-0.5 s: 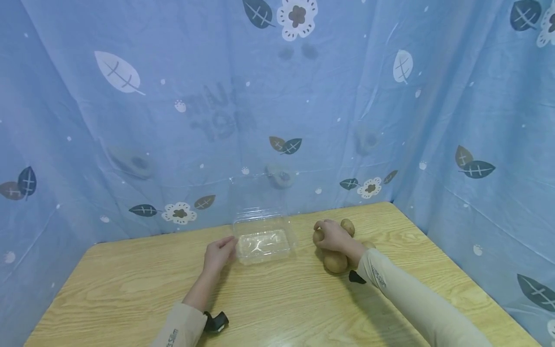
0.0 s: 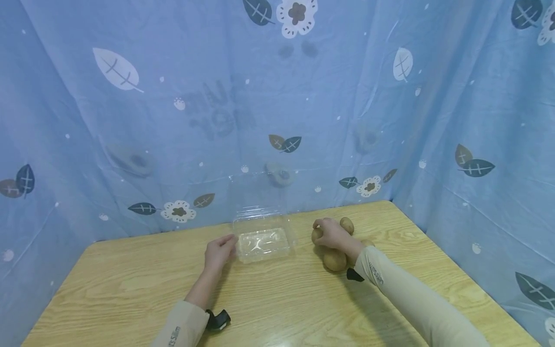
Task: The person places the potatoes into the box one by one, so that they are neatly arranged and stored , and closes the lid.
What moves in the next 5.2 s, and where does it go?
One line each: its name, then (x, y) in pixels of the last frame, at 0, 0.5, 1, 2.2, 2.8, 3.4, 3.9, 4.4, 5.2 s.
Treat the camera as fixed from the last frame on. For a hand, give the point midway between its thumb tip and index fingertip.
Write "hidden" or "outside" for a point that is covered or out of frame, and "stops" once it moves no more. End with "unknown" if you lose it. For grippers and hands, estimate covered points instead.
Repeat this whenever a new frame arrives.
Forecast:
small brown potato: (317, 234) (309, 221) (294, 218) (250, 227) (245, 233) stops
right hand: (317, 235) (308, 225) (291, 221) (247, 233) (242, 237) (242, 235) (242, 234) (256, 229) (291, 220)

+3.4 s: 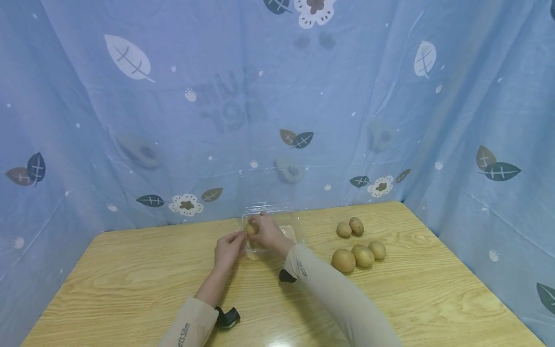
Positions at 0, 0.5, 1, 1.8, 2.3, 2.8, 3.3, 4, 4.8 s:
smallest brown potato: (344, 229) (344, 229) (344, 229) hidden hidden hidden (340, 228) (336, 227) (289, 216)
right hand: (250, 232) (250, 231) (264, 227) (300, 218) (330, 219) (335, 226) (338, 230) (335, 228) (287, 220)

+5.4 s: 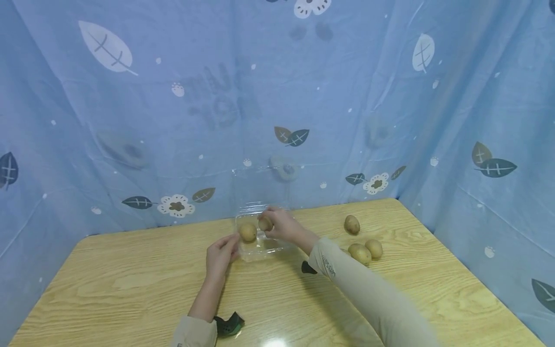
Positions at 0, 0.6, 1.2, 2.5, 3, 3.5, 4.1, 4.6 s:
dark oval potato: (352, 225) (352, 225) (352, 225) (352, 225) (351, 222) (350, 221) (350, 221) (338, 210)
right hand: (263, 228) (260, 233) (260, 229) (340, 220) (351, 225) (350, 225) (351, 224) (336, 215)

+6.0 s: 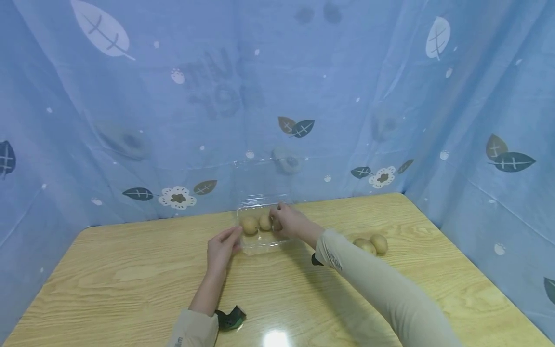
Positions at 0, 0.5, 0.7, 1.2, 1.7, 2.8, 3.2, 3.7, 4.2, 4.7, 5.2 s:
large round potato: (344, 256) (344, 256) (344, 256) (344, 256) (344, 256) (343, 253) (342, 254) (338, 243) (325, 238) (297, 212) (268, 214)
right hand: (276, 226) (276, 214) (283, 206) (310, 216) (328, 230) (340, 259) (341, 260) (336, 250) (324, 244) (295, 219) (266, 219)

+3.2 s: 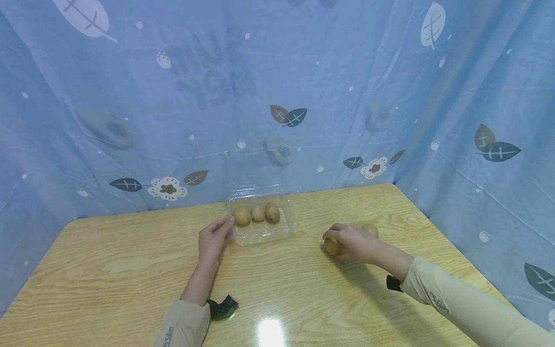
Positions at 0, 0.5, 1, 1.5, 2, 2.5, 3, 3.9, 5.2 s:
large round potato: (334, 245) (329, 234) (317, 229) (288, 204) (260, 206) (244, 220) (242, 223) (241, 226) (245, 228)
right hand: (332, 251) (327, 241) (316, 235) (287, 210) (258, 211) (242, 224) (240, 227) (241, 227) (311, 217)

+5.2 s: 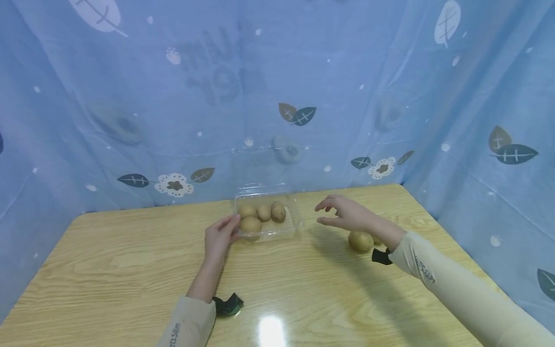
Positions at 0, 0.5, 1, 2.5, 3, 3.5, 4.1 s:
large oval potato: (361, 241) (361, 241) (361, 239) (355, 245) (334, 218) (294, 213) (272, 217)
right hand: (318, 217) (353, 235) (357, 239) (353, 246) (331, 220) (292, 214) (270, 219)

